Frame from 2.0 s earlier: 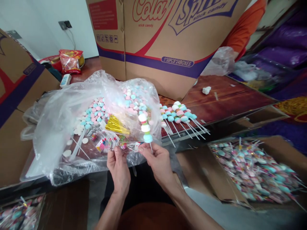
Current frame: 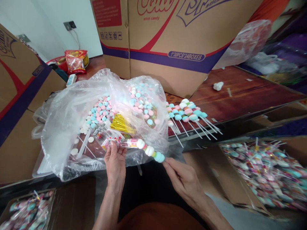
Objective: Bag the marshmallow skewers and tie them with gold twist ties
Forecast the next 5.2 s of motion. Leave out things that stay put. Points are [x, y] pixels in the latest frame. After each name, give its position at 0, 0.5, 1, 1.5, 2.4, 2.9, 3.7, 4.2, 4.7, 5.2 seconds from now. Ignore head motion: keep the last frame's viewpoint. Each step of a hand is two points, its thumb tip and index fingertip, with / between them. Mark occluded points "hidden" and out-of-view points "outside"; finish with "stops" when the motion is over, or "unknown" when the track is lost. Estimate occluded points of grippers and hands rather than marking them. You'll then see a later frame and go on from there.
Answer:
marshmallow skewer: [151, 151] [141, 153] [130, 152] [108, 144] [100, 145] [106, 139] [112, 134] [90, 138] [84, 140] [104, 136]
printed clear candy bag: [122, 142] [130, 148] [127, 149] [106, 143] [100, 143] [105, 137] [112, 132] [90, 137] [83, 139] [103, 135]
gold twist tie: hidden hidden hidden hidden hidden hidden [114, 148] [97, 150] [92, 151] [108, 152]
left hand: [115, 140]/[116, 143] [122, 143]/[124, 145] [123, 145]/[129, 145] [118, 151]/[124, 152] [104, 155]/[105, 164] [107, 150]/[110, 154] [110, 147]/[111, 152] [91, 147]/[92, 155] [87, 148]/[88, 156] [103, 148]/[105, 153]
right hand: [165, 164]/[162, 170] [156, 162]/[155, 171] [145, 160]/[147, 171] [126, 163]/[132, 178] [126, 124]/[125, 125] [127, 122]/[125, 124] [119, 148]/[119, 155] [112, 148]/[113, 152] [118, 137]/[119, 142] [115, 153]/[114, 157]

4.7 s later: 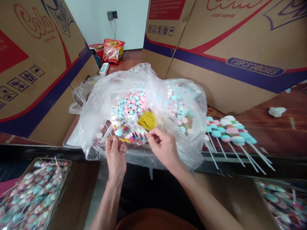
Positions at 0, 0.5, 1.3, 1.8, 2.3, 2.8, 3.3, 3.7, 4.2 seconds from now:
marshmallow skewer: [117, 127] [136, 129] [158, 139] [165, 143] [164, 141] [169, 138] [220, 174] [276, 201] hidden
printed clear candy bag: [116, 126] [136, 127] [159, 137] [165, 141] [165, 139] [170, 136] [220, 172] [276, 198] hidden
gold twist tie: [122, 140] [137, 146] [155, 154] [164, 159] [163, 157] [195, 176] [234, 200] [273, 224] hidden
left hand: [119, 136]/[117, 143] [135, 141]/[134, 146] [157, 150]/[149, 154] [167, 155]/[158, 159] [166, 156]/[160, 155] unknown
right hand: [149, 134]/[148, 139] [144, 149]/[143, 153] [159, 152]/[160, 158] [167, 157]/[168, 162] [163, 155]/[166, 159] [173, 160]/[168, 160] [244, 191]/[236, 195] outside/[269, 229] [217, 180]/[209, 176]

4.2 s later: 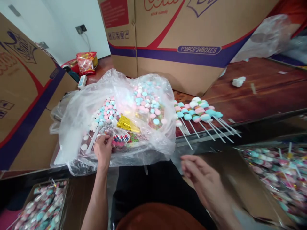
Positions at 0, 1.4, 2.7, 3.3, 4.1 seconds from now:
marshmallow skewer: hidden hidden [209, 111] [166, 149] [150, 154]
printed clear candy bag: [108, 134] [145, 151] [144, 143] [134, 142] [138, 148]
left hand: [111, 137]/[110, 137] [151, 146]/[146, 150] [136, 136]/[137, 137] [128, 139]/[130, 138] [130, 139]/[133, 142]
right hand: [185, 161]/[183, 159] [160, 145]/[168, 160] [208, 121]/[208, 122] [188, 163]/[182, 165] [168, 163]/[162, 166]

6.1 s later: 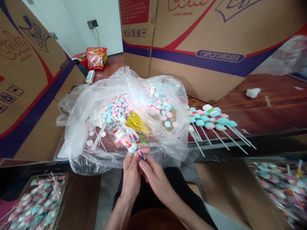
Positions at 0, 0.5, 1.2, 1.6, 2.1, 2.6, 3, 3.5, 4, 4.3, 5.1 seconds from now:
marshmallow skewer: [127, 142] [105, 140] [120, 132] [120, 132] [121, 132] [131, 131] [139, 132] [145, 138] [139, 134] [139, 134] [128, 148]
printed clear candy bag: [126, 141] [104, 138] [120, 130] [120, 130] [121, 130] [131, 129] [139, 130] [146, 136] [140, 132] [139, 132] [127, 146]
gold twist tie: hidden hidden hidden hidden hidden [132, 145] [133, 144] [145, 153] [144, 151] [140, 149] [140, 163]
left hand: [137, 151]/[142, 150] [112, 150]/[114, 157] [124, 145]/[123, 149] [124, 145]/[121, 147] [126, 144]/[122, 145] [134, 146]/[129, 146] [140, 146]/[138, 148] [144, 150]/[143, 153] [142, 148]/[140, 152] [142, 150]/[139, 153] [144, 162]/[145, 162]
right hand: [139, 159]/[141, 168] [133, 131]/[131, 135] [140, 120]/[138, 121] [140, 120]/[138, 121] [142, 118]/[139, 119] [138, 144]/[139, 145] [143, 145]/[144, 149] [147, 150]/[146, 152] [149, 150]/[143, 152] [145, 153]/[140, 153] [147, 167]/[144, 179]

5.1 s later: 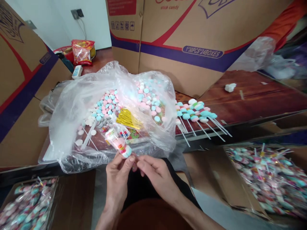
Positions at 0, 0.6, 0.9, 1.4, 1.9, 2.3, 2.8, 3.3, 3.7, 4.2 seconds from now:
marshmallow skewer: hidden hidden hidden hidden hidden [206, 112] [203, 111] [156, 143] [154, 146] [153, 149]
printed clear candy bag: hidden [105, 126] [133, 147] [145, 146] [153, 141] [137, 138] [127, 137] [122, 137] stops
left hand: [135, 157]/[136, 157] [106, 130]/[103, 132] [129, 139]/[126, 141] [142, 140]/[139, 142] [147, 135]/[140, 140] [130, 132]/[128, 134] [120, 132]/[121, 134] [117, 133]/[120, 137] [116, 133]/[117, 135] [116, 133]/[117, 135]
right hand: [138, 161]/[136, 173] [244, 158]/[237, 157] [144, 153]/[143, 148] [153, 144]/[156, 161] [173, 139]/[173, 155] [211, 117]/[214, 118] [215, 130]/[210, 131] [182, 155]/[176, 156] [181, 158]/[172, 157] [178, 157]/[172, 158]

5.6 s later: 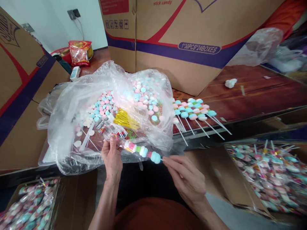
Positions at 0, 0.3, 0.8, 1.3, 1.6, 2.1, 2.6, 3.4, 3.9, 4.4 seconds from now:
marshmallow skewer: [143, 151] [140, 148] [134, 149] [136, 149] [133, 148] [135, 150] [132, 151] stops
left hand: [113, 136]/[116, 138] [116, 137]/[118, 137] [115, 138]/[118, 138] [124, 139]/[126, 139] [125, 139]/[127, 142] [120, 137]/[126, 141] [120, 138]/[126, 140] [129, 141]/[133, 142] [127, 141]/[134, 144] [127, 141]/[136, 147]
right hand: [169, 163]/[161, 161] [161, 161]/[154, 160] [155, 160]/[149, 159] [156, 159]/[151, 160] [150, 157]/[149, 165] [155, 158]/[149, 160] [150, 163]/[143, 163] [144, 159]/[143, 168] [146, 163]/[142, 168] [141, 164]/[139, 170]

